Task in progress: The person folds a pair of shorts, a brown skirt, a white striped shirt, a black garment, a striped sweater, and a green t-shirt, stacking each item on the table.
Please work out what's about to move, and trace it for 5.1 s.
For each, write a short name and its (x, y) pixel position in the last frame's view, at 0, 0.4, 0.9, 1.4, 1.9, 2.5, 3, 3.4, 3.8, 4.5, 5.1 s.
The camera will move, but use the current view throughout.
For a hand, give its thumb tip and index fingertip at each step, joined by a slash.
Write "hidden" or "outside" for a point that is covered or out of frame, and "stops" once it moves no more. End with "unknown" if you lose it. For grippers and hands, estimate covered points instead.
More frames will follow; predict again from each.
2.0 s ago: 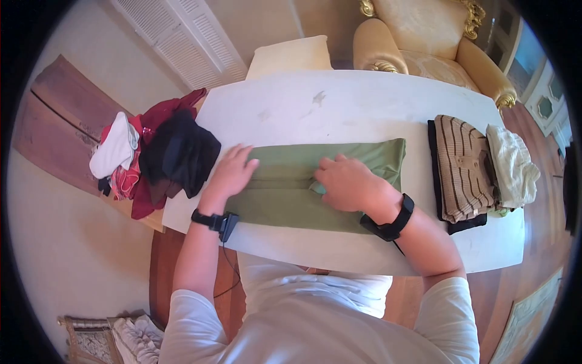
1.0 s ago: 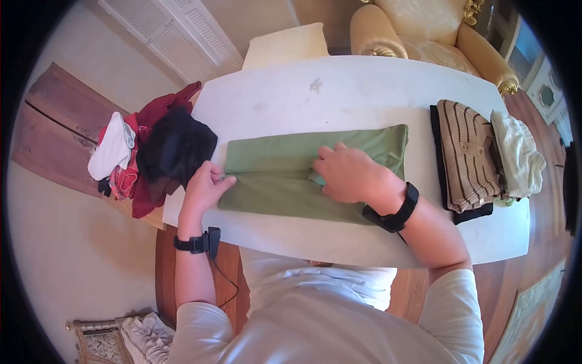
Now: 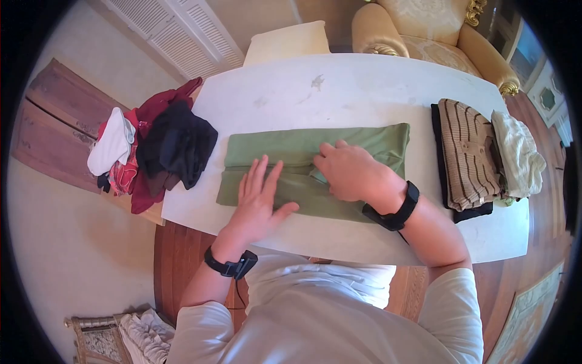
green t-shirt: (309, 173) (308, 173) (309, 173) (309, 172) (313, 171) (315, 172) (347, 173) (346, 174) (344, 175) (350, 173) (388, 183)
left hand: (293, 202)/(278, 166) (250, 199)/(230, 171) (255, 211)/(258, 206) (222, 177)/(215, 177) (239, 161)/(224, 172) (229, 155)/(225, 161) (323, 143)/(314, 137) (324, 178)/(321, 142) (279, 159)/(267, 161) (298, 139)/(303, 131) (371, 157)/(369, 131)
right hand: (336, 180)/(326, 169) (341, 182)/(326, 168) (342, 181)/(326, 167) (339, 178)/(326, 167) (345, 174)/(340, 153) (383, 141)/(373, 106) (399, 137)/(395, 100) (401, 136)/(399, 100) (402, 133)/(395, 98) (416, 129)/(410, 95) (416, 129)/(411, 94)

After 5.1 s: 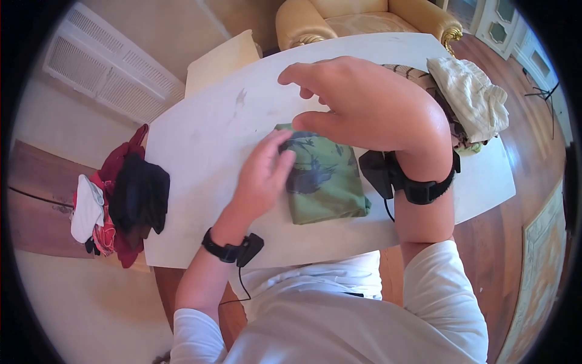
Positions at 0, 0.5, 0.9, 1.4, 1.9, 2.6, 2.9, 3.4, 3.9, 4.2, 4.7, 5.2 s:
green t-shirt: (321, 177) (312, 167) (238, 115) (257, 161) (262, 161) (266, 162) (261, 167) (261, 190) (231, 203) (235, 203) (222, 190) (271, 178)
left hand: (293, 157)/(286, 132) (317, 183)/(306, 137) (241, 154)/(226, 131) (246, 181)/(236, 152) (285, 180)/(246, 138) (221, 159)/(212, 150) (228, 199)/(230, 200) (220, 198)/(221, 181) (197, 193)/(216, 176) (193, 200)/(215, 180) (166, 199)/(184, 174) (216, 170)/(211, 161)
right hand: (310, 117)/(296, 82) (296, 128)/(284, 104) (271, 155)/(254, 126) (276, 163)/(273, 145) (306, 169)/(285, 131) (271, 138)/(288, 126) (257, 143)/(272, 130) (242, 173)/(255, 158) (209, 166)/(213, 147) (223, 147)/(233, 127) (238, 178)/(225, 164) (282, 118)/(280, 98)

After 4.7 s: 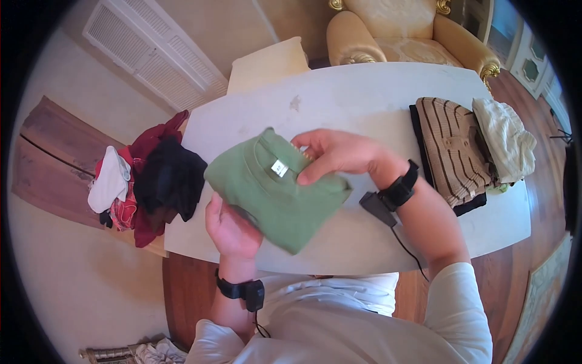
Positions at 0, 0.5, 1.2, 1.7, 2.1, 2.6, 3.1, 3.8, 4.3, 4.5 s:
green t-shirt: (278, 191) (321, 188) (314, 186) (311, 189) (318, 185) (319, 184) (318, 184) stops
left hand: (216, 190)/(239, 168) (266, 170)/(260, 160) (289, 165)/(285, 163) (304, 178)/(306, 174) (303, 183)/(309, 179) (303, 183)/(309, 179) (302, 177)/(307, 166) (301, 174)/(306, 167) (279, 166)/(276, 162) (279, 162)/(276, 160)
right hand: (301, 183)/(284, 166) (342, 132)/(341, 113) (337, 164)/(333, 149) (325, 172)/(320, 167) (331, 174)/(327, 170) (331, 174)/(327, 169) (327, 176)/(323, 168) (326, 160)/(327, 159) (362, 161)/(361, 144) (367, 162)/(365, 146)

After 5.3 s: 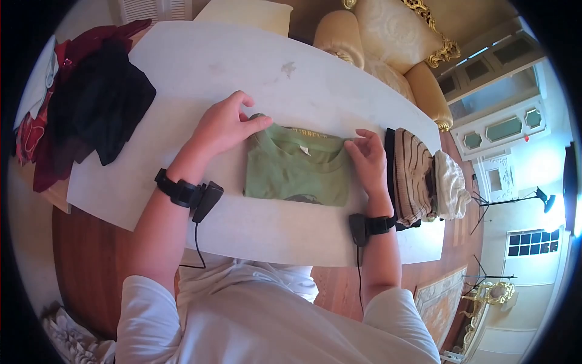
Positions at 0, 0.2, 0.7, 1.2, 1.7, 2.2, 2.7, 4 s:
left hand: (264, 122)/(249, 111) (262, 128)/(247, 112) (268, 121)/(257, 106) (289, 147)/(282, 100) (286, 171)/(285, 115) (270, 111)/(254, 84) (261, 108)/(258, 105) (274, 119)/(274, 118)
right hand: (347, 144)/(356, 134) (346, 142)/(354, 135) (357, 134)/(362, 140) (325, 167)/(356, 119) (313, 173)/(343, 121) (333, 152)/(356, 121) (350, 139)/(354, 125) (309, 130)/(313, 128)

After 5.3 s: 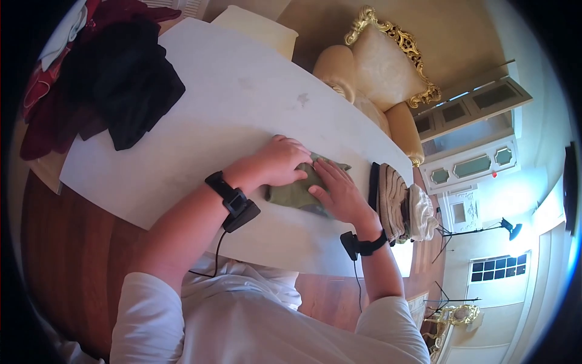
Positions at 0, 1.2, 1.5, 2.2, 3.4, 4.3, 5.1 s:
green t-shirt: (307, 185) (305, 184) (305, 185) (309, 182) (308, 211) (400, 202) (394, 199)
left hand: (304, 177)/(308, 164) (307, 191)/(310, 139) (300, 197)/(307, 143) (295, 126)/(288, 104) (290, 125)/(285, 105) (289, 130)/(287, 108) (286, 132)/(285, 109)
right hand: (313, 190)/(319, 164) (311, 184)/(317, 150) (309, 192)/(317, 150) (315, 179)/(320, 162) (321, 204)/(323, 187) (414, 198)/(413, 192) (388, 207)/(400, 200)

